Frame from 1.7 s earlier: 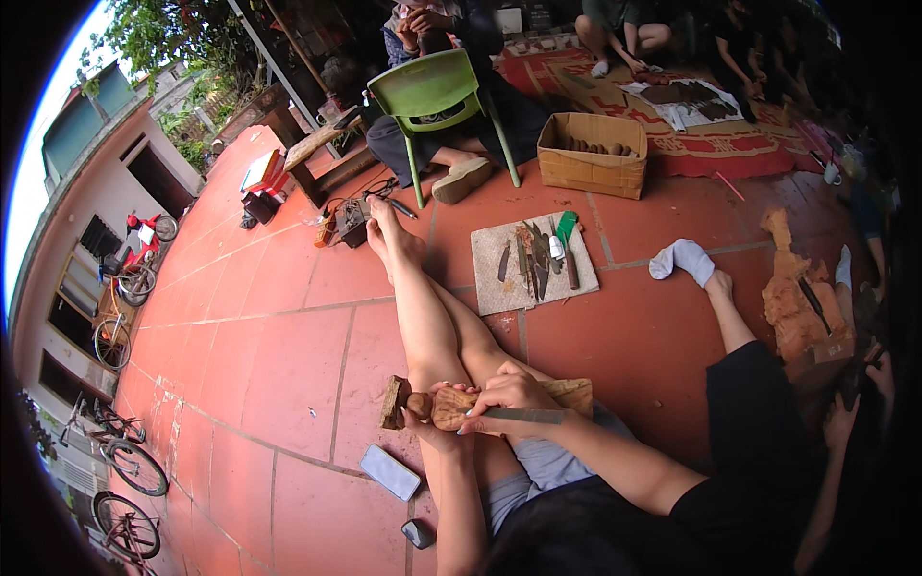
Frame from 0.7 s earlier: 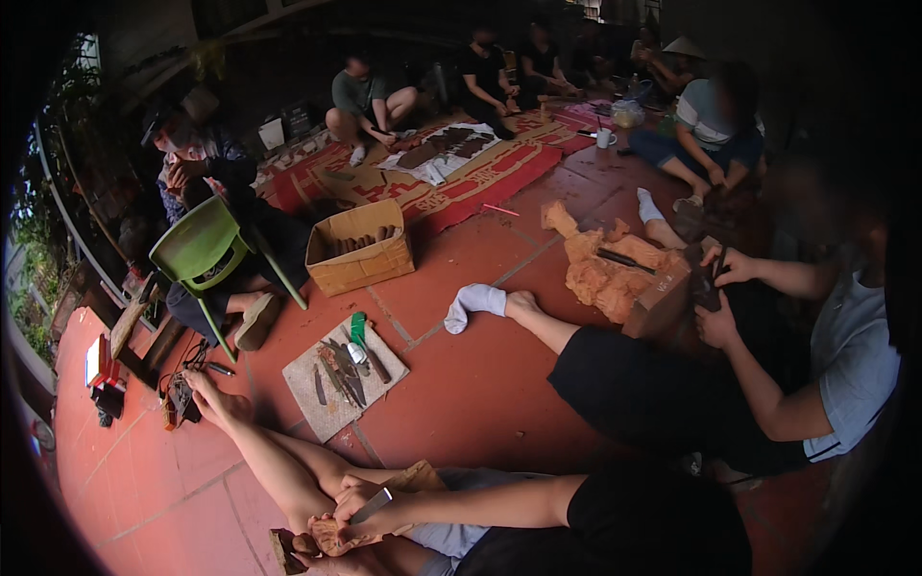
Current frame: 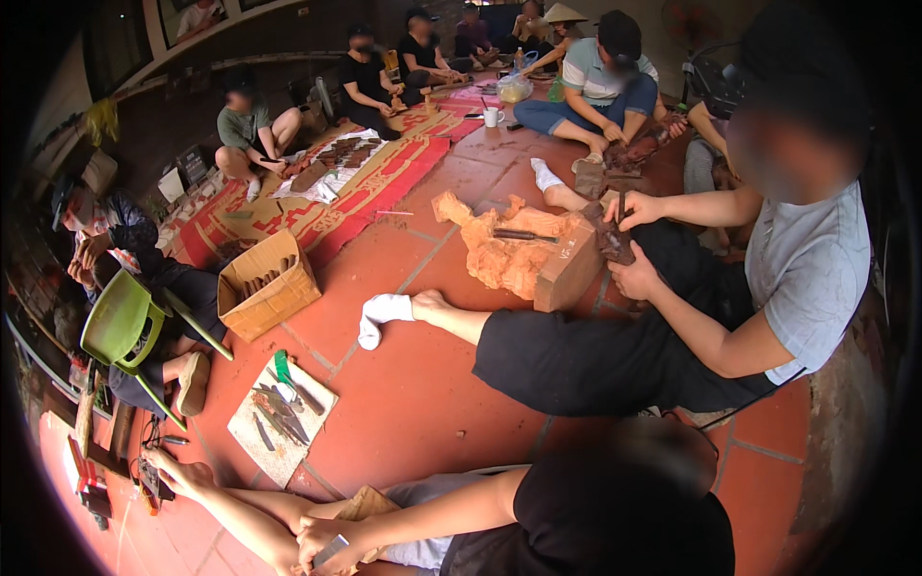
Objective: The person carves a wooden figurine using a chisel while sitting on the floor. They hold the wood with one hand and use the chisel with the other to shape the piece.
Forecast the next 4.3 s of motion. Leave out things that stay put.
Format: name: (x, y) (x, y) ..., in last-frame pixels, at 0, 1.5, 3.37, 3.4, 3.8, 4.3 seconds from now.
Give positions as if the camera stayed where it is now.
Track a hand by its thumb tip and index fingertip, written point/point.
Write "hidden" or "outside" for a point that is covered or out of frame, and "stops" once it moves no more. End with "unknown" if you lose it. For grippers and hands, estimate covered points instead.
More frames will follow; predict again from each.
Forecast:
carved wooden figurine: (350, 518) (282, 575) outside stops
long flat metal chisel: (330, 552) (279, 561) outside outside (257, 571) outside
left hand: (238, 531)/(254, 506) outside outside outside outside outside
right hand: outside/(320, 572) outside outside outside outside/(233, 571) outside/(235, 570)

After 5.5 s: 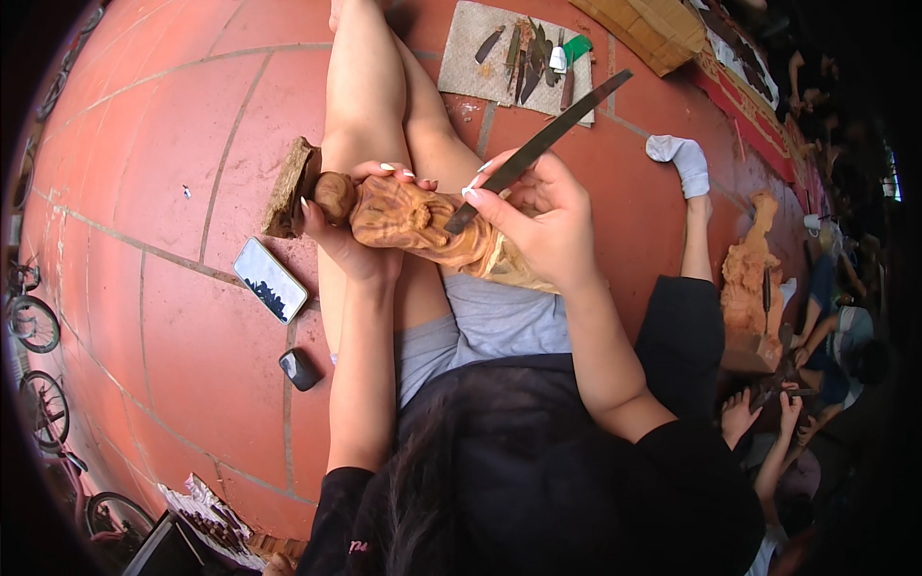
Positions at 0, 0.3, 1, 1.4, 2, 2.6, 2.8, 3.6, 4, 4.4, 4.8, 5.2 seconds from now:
carved wooden figurine: (421, 223) (448, 217) (462, 225) (468, 227) (465, 224) (462, 221) (458, 218) (453, 236) (445, 249) (450, 242) stops
long flat metal chisel: (536, 147) (558, 150) (583, 174) (578, 182) (569, 158) (557, 176) (558, 176) (557, 195) (548, 202) (547, 178) stops
left hand: (288, 210)/(386, 170) (312, 203)/(406, 164) (327, 211)/(421, 172) (333, 215)/(426, 173) unknown
right hand: (479, 191)/(488, 158) (495, 185)/(499, 182) (504, 201)/(501, 198) (505, 210)/(504, 208) (513, 215)/(512, 212) (485, 220)/(492, 214) (485, 226)/(490, 220) (485, 229)/(481, 223) (474, 248)/(466, 239) (481, 237)/(477, 234) stops

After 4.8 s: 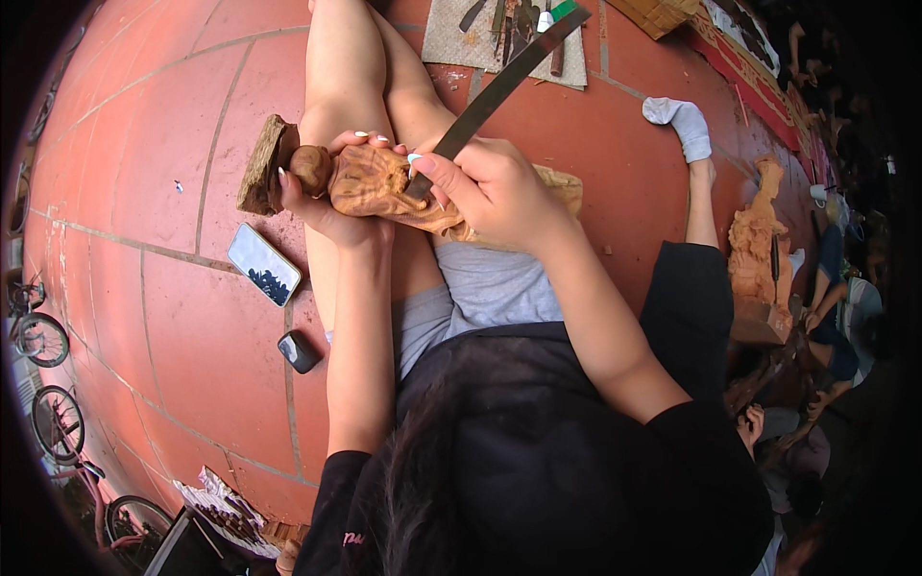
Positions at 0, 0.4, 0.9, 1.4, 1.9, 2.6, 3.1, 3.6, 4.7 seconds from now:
carved wooden figurine: (403, 189) (403, 190) (406, 183) (409, 191) (404, 203) (383, 159) (389, 160) (388, 173) (388, 164)
long flat metal chisel: (493, 96) (495, 102) (499, 96) (502, 105) (487, 116) (466, 101) (461, 106) (479, 110) (496, 168)
left hand: (269, 183)/(359, 138) (272, 184)/(361, 139) (273, 178)/(362, 131) (276, 187)/(364, 137) (276, 193)/(364, 146) (277, 163)/(351, 122) (286, 165)/(356, 122) (285, 176)/(356, 134) (359, 150)/(376, 145)
right hand: (421, 166)/(416, 164) (421, 175)/(418, 171) (420, 166)/(421, 161) (426, 171)/(428, 170) (419, 191)/(420, 190) (422, 117)/(422, 109) (409, 143)/(408, 141) (406, 155)/(407, 150) (435, 157)/(444, 159)

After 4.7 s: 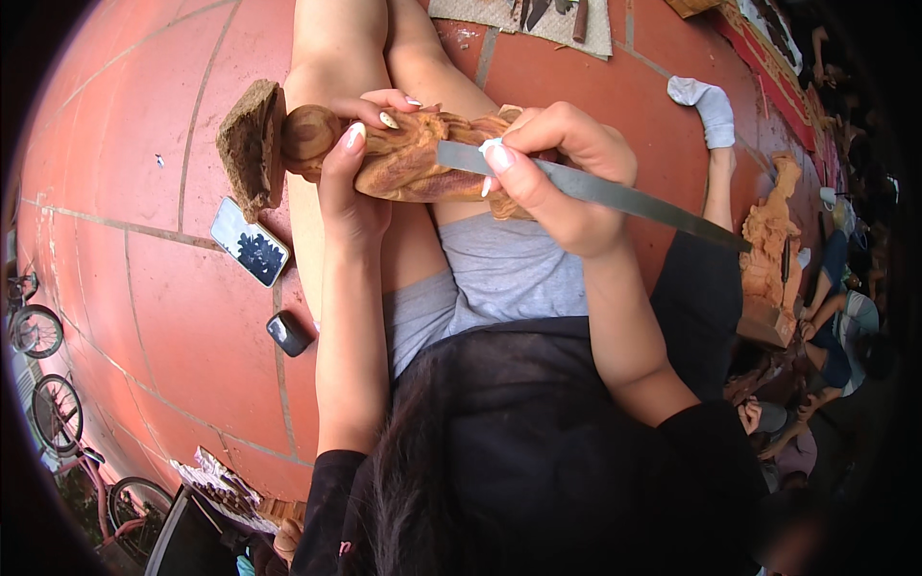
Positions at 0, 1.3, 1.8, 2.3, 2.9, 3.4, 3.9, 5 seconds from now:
carved wooden figurine: (403, 156) (401, 160) (446, 193) (472, 241) (485, 264) (467, 262) (468, 249) (448, 209)
long flat metal chisel: (598, 189) (586, 170) (627, 247) (704, 224) (614, 342) (610, 322) (617, 324) (655, 240)
left hand: (353, 133)/(382, 122) (343, 136)/(377, 131) (431, 261)/(406, 180) (505, 294)/(447, 236) (521, 307)/(471, 260) (505, 303)/(453, 258) (509, 291)/(454, 241) (434, 274)/(408, 189)
right hand: (493, 154)/(507, 159) (495, 140)/(499, 140) (527, 201)/(528, 193) (534, 226)/(550, 222) (542, 280)/(552, 275) (516, 272)/(530, 267) (521, 267)/(536, 261) (546, 184)/(554, 182)

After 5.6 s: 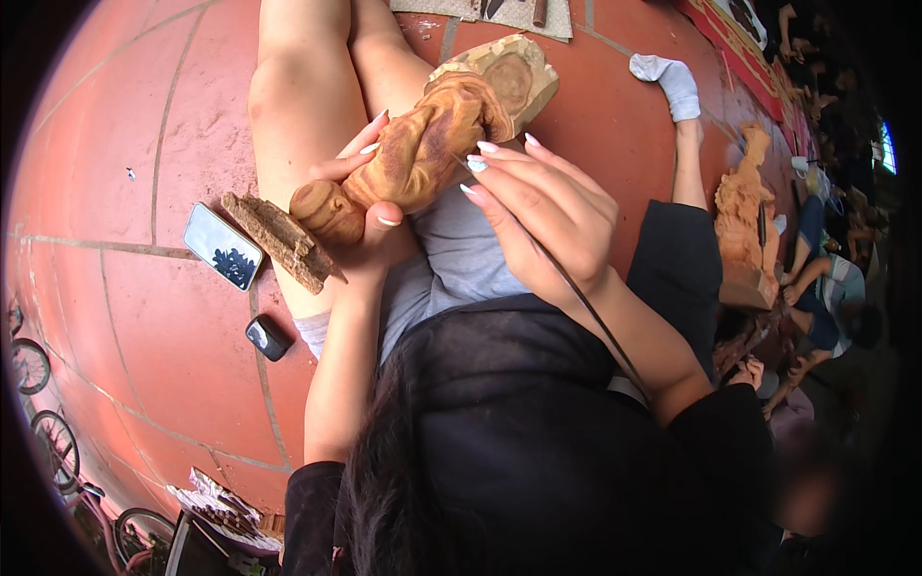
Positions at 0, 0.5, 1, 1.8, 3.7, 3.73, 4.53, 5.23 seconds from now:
carved wooden figurine: (409, 158) (399, 151) (394, 176) (346, 103) (230, 233) (231, 229) (279, 176) (304, 198)
long flat metal chisel: (555, 266) (553, 242) (562, 274) (655, 50) (599, 25) outside (445, 208) (429, 276)
left hand: (401, 223)/(365, 149) (388, 211)/(351, 151) (385, 222)/(351, 169) (238, 107)/(285, 89) (132, 197)/(227, 130) (131, 195)/(229, 127) (230, 180)/(275, 98) (243, 190)/(294, 111)
right hand: (477, 189)/(486, 174) (488, 159)/(489, 141) (480, 183)/(478, 173) (643, 18)/(583, 2) outside/(219, 96) outside/(217, 59) (281, 143)/(254, 103) (308, 188)/(260, 150)

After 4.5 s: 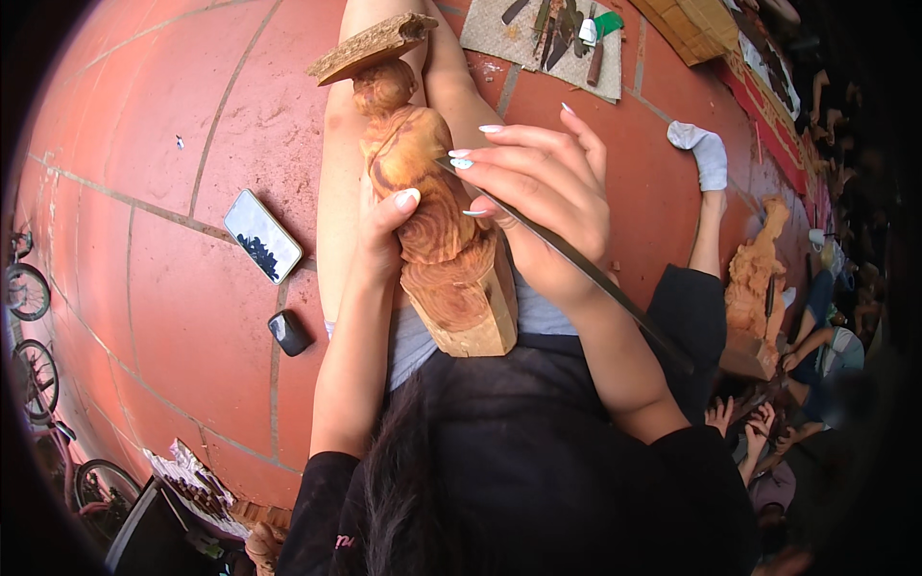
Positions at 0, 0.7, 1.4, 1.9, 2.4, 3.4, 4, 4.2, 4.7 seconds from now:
carved wooden figurine: (429, 202) (444, 222) (465, 228) (487, 249) (464, 241) (461, 246) (459, 243) (451, 249) (451, 264)
long flat metal chisel: (569, 255) (548, 288) (575, 303) (588, 327) (568, 339) (564, 314) (580, 346) (554, 323) (556, 365)
left hand: (408, 197)/(421, 138) (416, 207)/(436, 153) (436, 208)/(454, 158) (457, 222)/(480, 172) (436, 219)/(463, 165) (427, 221)/(454, 164) (430, 220)/(456, 170) (422, 223)/(442, 172) (422, 241)/(450, 184)
right hand: (475, 192)/(467, 162) (483, 224)/(474, 196) (504, 246)/(499, 221) (537, 282)/(528, 254) (514, 289)/(512, 269) (520, 273)/(516, 254) (526, 297)/(522, 279) (511, 282)/(508, 263) (511, 322)/(511, 302)

